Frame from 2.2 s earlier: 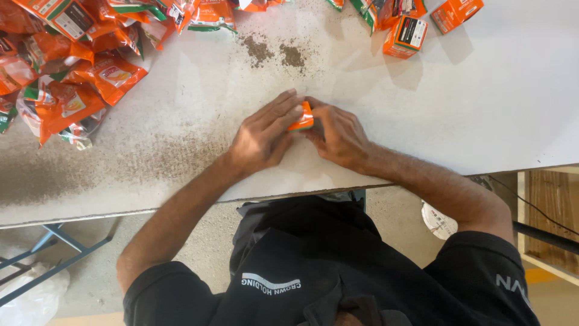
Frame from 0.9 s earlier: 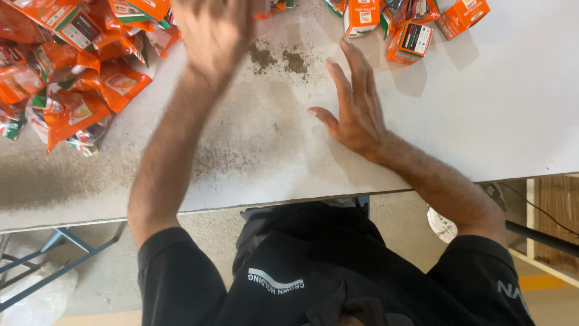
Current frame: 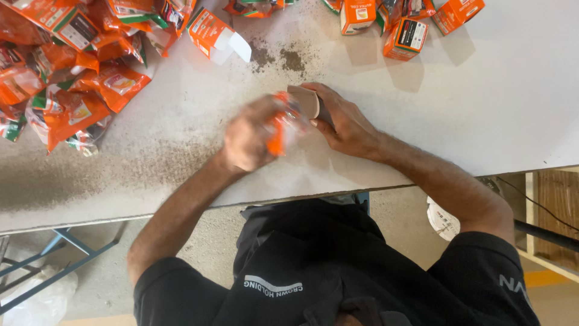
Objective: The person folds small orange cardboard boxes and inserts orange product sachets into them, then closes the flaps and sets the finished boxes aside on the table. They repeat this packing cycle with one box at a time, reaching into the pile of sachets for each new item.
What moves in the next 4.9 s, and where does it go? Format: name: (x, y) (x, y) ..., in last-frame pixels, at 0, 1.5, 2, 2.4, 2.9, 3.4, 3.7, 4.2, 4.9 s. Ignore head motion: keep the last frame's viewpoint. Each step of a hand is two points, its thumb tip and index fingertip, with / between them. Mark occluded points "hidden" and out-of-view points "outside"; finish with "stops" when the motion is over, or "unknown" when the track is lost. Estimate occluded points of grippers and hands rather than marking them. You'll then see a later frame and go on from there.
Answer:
small orange cardboard box: (358, 15) (358, 15) (358, 15) (358, 15) (358, 15) (350, 6) hidden hidden hidden
orange box with black label: (405, 39) (405, 39) (405, 39) (405, 39) (405, 39) (417, 35) (452, 15) (537, 20) (537, 20)
small orange cardboard box: (458, 14) (458, 14) (458, 14) (458, 14) (458, 14) (458, 14) (473, 6) hidden hidden
small orange cardboard box: (308, 103) (304, 102) (300, 97) (305, 104) (310, 104) (344, 39) (400, 61) (499, 16) (499, 16)
small orange cardboard box: (214, 37) (214, 37) (214, 37) (214, 37) (214, 37) (214, 37) (222, 27) (331, 88) (337, 104)
orange and green sachet: (284, 125) (296, 105) (294, 100) hidden hidden hidden hidden hidden hidden
left hand: (285, 124)/(273, 113) (296, 118)/(292, 95) (292, 109)/(290, 90) (295, 105)/(300, 90) (301, 120)/(301, 111) (253, 87)/(251, 60) (211, 47)/(213, 18) (309, 79)/(309, 70) (306, 113)/(305, 98)
right hand: (314, 123)/(308, 84) (304, 127)/(304, 81) (309, 123)/(303, 96) (307, 122)/(310, 100) (306, 120)/(318, 93) (327, 66)/(338, 29) (388, 76)/(415, 44) (318, 118)/(340, 58) (320, 119)/(323, 90)

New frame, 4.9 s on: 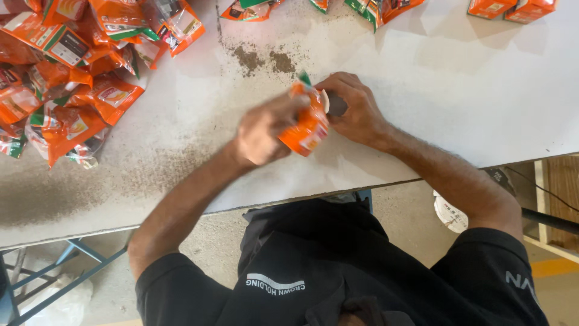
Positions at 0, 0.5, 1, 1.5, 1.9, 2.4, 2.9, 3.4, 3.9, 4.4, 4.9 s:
small orange cardboard box: (331, 102) (312, 98) (308, 97) (306, 96) (310, 100) (310, 104) (346, 14) stops
small orange cardboard box: (52, 39) (52, 39) (52, 39) (52, 39) (52, 39) (52, 39) (57, 36) (328, 80) (309, 93) (309, 95) (309, 104)
orange and green sachet: (305, 120) (313, 100) (309, 100) hidden hidden hidden hidden hidden hidden hidden hidden
orange and green sachet: hidden hidden hidden hidden hidden hidden (246, 10) (246, 10) (264, 36) (250, 36) (272, 109)
left hand: (299, 114)/(297, 99) (315, 111)/(311, 103) (304, 92)/(301, 82) (296, 92)/(296, 94) (303, 110)/(311, 89) (311, 133)/(302, 117) (75, 41)/outside (284, 64)/(284, 51) (256, 60)/(242, 26) (247, 50)/(222, 5) (270, 123)/(269, 109)
right hand: (316, 118)/(317, 89) (311, 123)/(316, 91) (310, 123)/(320, 82) (310, 121)/(310, 94) (312, 119)/(320, 96) (312, 119)/(317, 97) (309, 106)/(321, 67) (317, 108)/(329, 61) (310, 115)/(318, 76) (312, 116)/(318, 77) (308, 127)/(316, 93)

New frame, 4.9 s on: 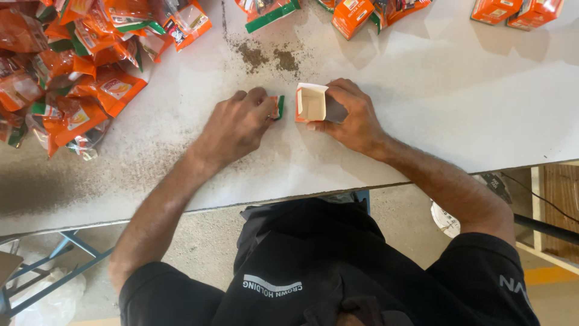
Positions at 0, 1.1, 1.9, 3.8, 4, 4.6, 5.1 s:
small orange cardboard box: hidden hidden hidden (349, 69) (336, 84) (306, 111) (308, 107)
orange and green sachet: (274, 108) (302, 105) hidden hidden hidden hidden hidden
orange and green sachet: hidden hidden hidden hidden hidden (278, 63) (307, 107)
left hand: (272, 122)/(272, 107) (298, 98)/(298, 89) (304, 125)/(307, 107) (313, 60)/(310, 50) outside (276, 77)/(274, 61) (313, 131)/(306, 108)
right hand: (309, 127)/(318, 93) (308, 130)/(313, 97) (312, 123)/(323, 101) (328, 92)/(348, 50) (317, 110)/(335, 62) (310, 134)/(310, 96) (309, 133)/(311, 99)

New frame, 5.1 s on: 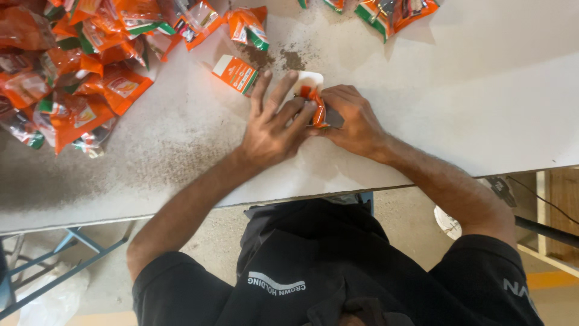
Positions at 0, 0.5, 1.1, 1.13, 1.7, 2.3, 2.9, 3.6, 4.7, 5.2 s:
small orange cardboard box: (313, 107) (316, 92) (309, 97) (309, 98) (317, 98) (314, 99) (375, 10) stops
small orange cardboard box: (236, 74) (236, 74) (236, 74) (236, 74) (236, 74) (236, 74) (310, 86) (334, 105) (306, 96) (303, 97)
orange and green sachet: (248, 27) (248, 27) (248, 27) (248, 27) (248, 27) (248, 27) (248, 27) (312, 108) (302, 93) (301, 98)
left hand: (319, 131)/(312, 108) (303, 101)/(291, 75) (305, 107)/(303, 90) (300, 103)/(302, 92) (305, 104)/(316, 84) (314, 133)/(299, 122) (301, 104)/(293, 81) (297, 111)/(298, 106) (298, 86)/(298, 76) (287, 85)/(298, 81)
right hand: (314, 133)/(316, 99) (314, 121)/(316, 86) (311, 122)/(311, 94) (311, 122)/(311, 95) (318, 114)/(325, 92) (313, 116)/(320, 81) (316, 103)/(311, 65) (313, 114)/(314, 84) (303, 114)/(322, 72) (306, 114)/(304, 89)

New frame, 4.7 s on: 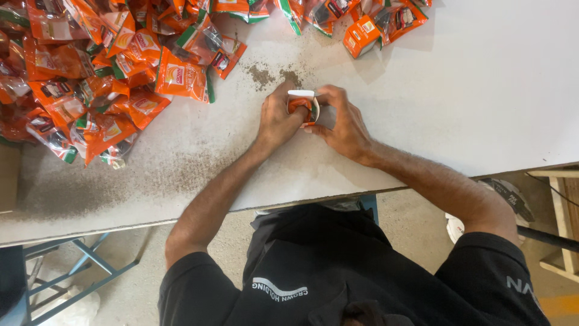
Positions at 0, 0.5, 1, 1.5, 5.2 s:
left hand: (299, 106)/(299, 97) (289, 104)/(298, 101) (305, 129)/(307, 111) (304, 139)/(302, 115) (209, 12)/outside
right hand: (304, 129)/(318, 91) (307, 129)/(304, 107) (306, 130)/(321, 104) (308, 117)/(313, 85) unknown

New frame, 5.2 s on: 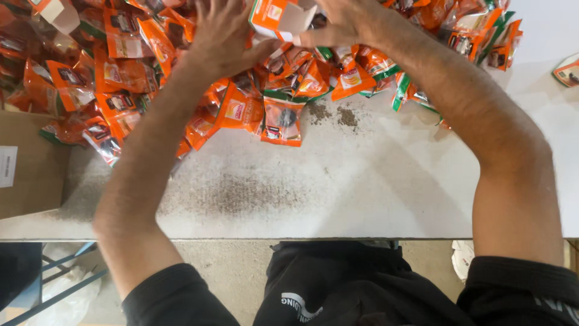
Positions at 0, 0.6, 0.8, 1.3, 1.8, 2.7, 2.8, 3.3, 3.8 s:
small orange cardboard box: hidden (261, 75) (251, 77) (361, 166) (355, 165) (354, 163) (352, 156) (357, 162) (359, 162)
orange and green sachet: (282, 120) (282, 120) (282, 120) (281, 122) (308, 185) (349, 166) (345, 163) (353, 165) (357, 156)
left hand: (276, 42)/outside (276, 81)/(251, 40) (243, 65)/(226, 39) (293, 123)/(271, 105) (312, 201)/(322, 183) (338, 159)/(340, 133) (340, 156)/(332, 125) (353, 164)/(348, 145) (351, 154)/(346, 142)

